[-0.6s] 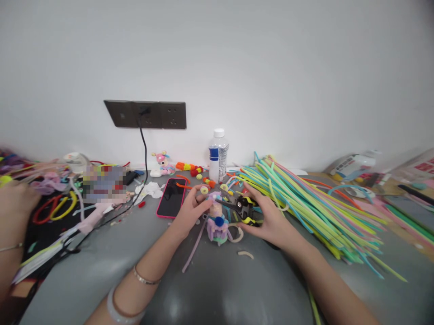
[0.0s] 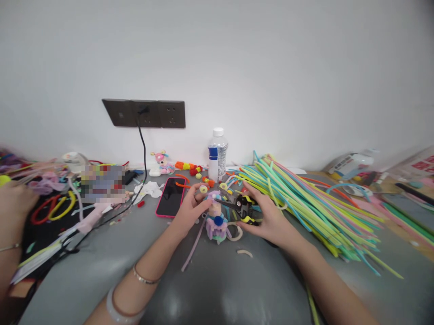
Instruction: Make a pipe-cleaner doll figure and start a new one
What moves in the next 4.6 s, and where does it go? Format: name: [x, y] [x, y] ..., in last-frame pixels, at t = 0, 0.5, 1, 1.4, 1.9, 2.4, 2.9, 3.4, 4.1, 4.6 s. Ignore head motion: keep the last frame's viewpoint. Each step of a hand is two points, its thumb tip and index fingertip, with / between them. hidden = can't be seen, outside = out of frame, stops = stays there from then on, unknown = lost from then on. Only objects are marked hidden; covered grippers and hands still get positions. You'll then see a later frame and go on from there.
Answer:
pastel pipe-cleaner doll: [216, 218] [216, 218] [218, 218] [214, 211] [212, 210] [214, 208] [212, 207] [218, 211] [227, 216] [225, 217]
black and yellow pliers: [245, 209] [247, 208] [247, 208] [260, 196] [255, 199] [285, 206] stops
left hand: [215, 199]/[208, 188] [215, 198]/[208, 187] [216, 197]/[208, 189] [210, 191]/[204, 187] [209, 191]/[203, 186] [210, 192]/[204, 185] [209, 191]/[201, 186] [213, 196]/[208, 187] [219, 203]/[217, 191] [219, 209]/[217, 190]
right hand: [238, 219]/[244, 181] [237, 219]/[244, 181] [237, 218]/[246, 179] [248, 200]/[273, 168] [244, 202]/[248, 186] [227, 200]/[224, 199] [301, 177]/[294, 186] [232, 202]/[230, 194] [233, 202]/[234, 199] [231, 206]/[232, 203]

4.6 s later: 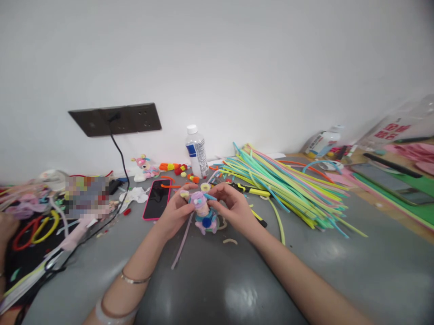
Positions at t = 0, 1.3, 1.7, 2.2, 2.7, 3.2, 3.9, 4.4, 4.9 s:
pastel pipe-cleaner doll: [204, 212] [210, 218] [210, 219] [208, 219] [211, 219] [210, 217] [211, 218] [211, 219] [212, 222]
left hand: [197, 205]/[197, 187] [200, 214]/[199, 191] [199, 215]/[200, 191] [198, 214]/[198, 193] [200, 213]/[198, 192] [201, 209]/[197, 189] [202, 208]/[198, 190] [204, 210]/[200, 193] [204, 210]/[202, 195]
right hand: [208, 200]/[210, 197] [211, 204]/[209, 201] [211, 205]/[209, 204] [209, 208]/[207, 202] [212, 204]/[208, 194] [210, 202]/[209, 195] [212, 200]/[212, 204] stops

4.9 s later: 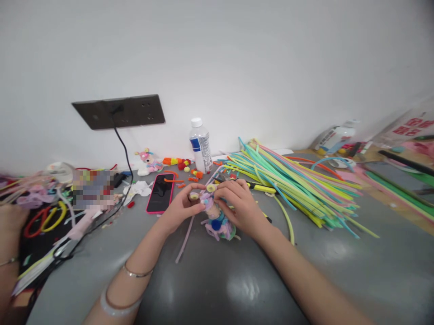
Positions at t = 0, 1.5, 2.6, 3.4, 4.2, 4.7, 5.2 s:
pastel pipe-cleaner doll: [215, 217] [212, 211] [212, 212] [205, 198] [191, 190] [194, 190] [205, 204]
left hand: [207, 205]/[205, 190] [206, 202]/[198, 190] [206, 203]/[198, 192] [192, 189]/[188, 183] [173, 183]/[178, 179] [180, 183]/[179, 182] [196, 190]/[188, 189]
right hand: [219, 197]/[216, 202] [215, 196]/[215, 197] [218, 195]/[218, 199] [239, 176]/[234, 178] [257, 162]/[256, 167] [262, 159]/[258, 172] [218, 206]/[203, 196]

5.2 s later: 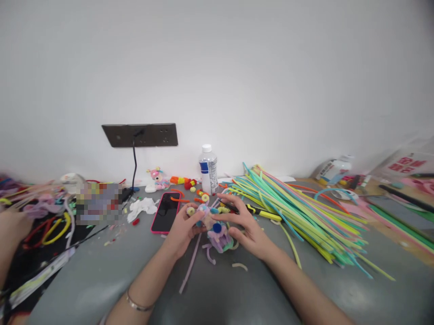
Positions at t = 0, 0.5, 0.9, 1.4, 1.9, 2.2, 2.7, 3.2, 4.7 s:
pastel pipe-cleaner doll: [214, 227] [216, 231] [217, 235] [217, 248] [217, 249] [218, 248] [219, 247] [218, 247] [214, 228]
left hand: [206, 211]/[197, 209] [208, 212]/[199, 211] [211, 214]/[203, 213] [216, 220]/[208, 221] [216, 221]/[207, 221] [216, 220]/[207, 220] [217, 221]/[207, 220] [217, 221]/[207, 219] [214, 212]/[205, 208]
right hand: [228, 230]/[212, 218] [227, 230]/[212, 220] [227, 226]/[213, 224] [223, 229]/[218, 233] [222, 230]/[216, 235] [224, 228]/[218, 236] [226, 227]/[219, 238] [225, 228]/[215, 236] [54, 262]/[65, 253]

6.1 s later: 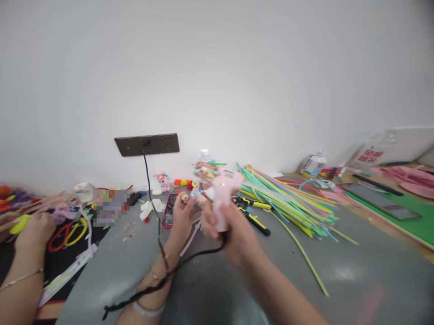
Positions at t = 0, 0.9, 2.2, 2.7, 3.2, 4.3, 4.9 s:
pastel pipe-cleaner doll: [198, 198] [213, 210] [213, 211] [213, 211] [213, 209] [213, 208] [211, 206]
pink hot glue gun: [223, 188] [251, 206] [255, 213] [259, 217] [260, 218] hidden [249, 204]
right hand: [223, 202]/[219, 215] [249, 213]/[248, 235] [247, 221]/[249, 239] [251, 228]/[248, 243] [251, 228]/[247, 243] unknown

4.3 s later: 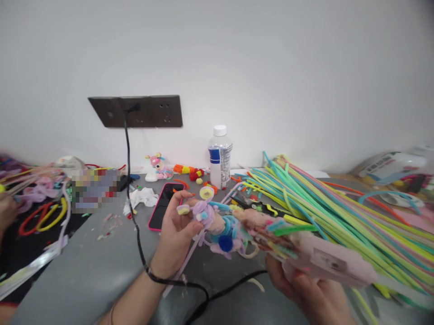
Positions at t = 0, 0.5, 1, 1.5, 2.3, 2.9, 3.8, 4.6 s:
pastel pipe-cleaner doll: [219, 228] [216, 225] [212, 223] [206, 219] [218, 227] [214, 224] [216, 219] [205, 212]
black and yellow pliers: [261, 209] [261, 209] [261, 209] [261, 209] [261, 209] [261, 209] [282, 215] [248, 215]
pink hot glue gun: hidden [288, 235] [299, 233] [275, 239] [69, 186] [63, 270] stops
left hand: [203, 222]/[190, 198] [200, 217]/[186, 202] [197, 215]/[185, 203] [195, 214]/[183, 201] [207, 211]/[196, 212] [203, 207]/[194, 208] [201, 204]/[194, 204] [195, 198]/[182, 206]

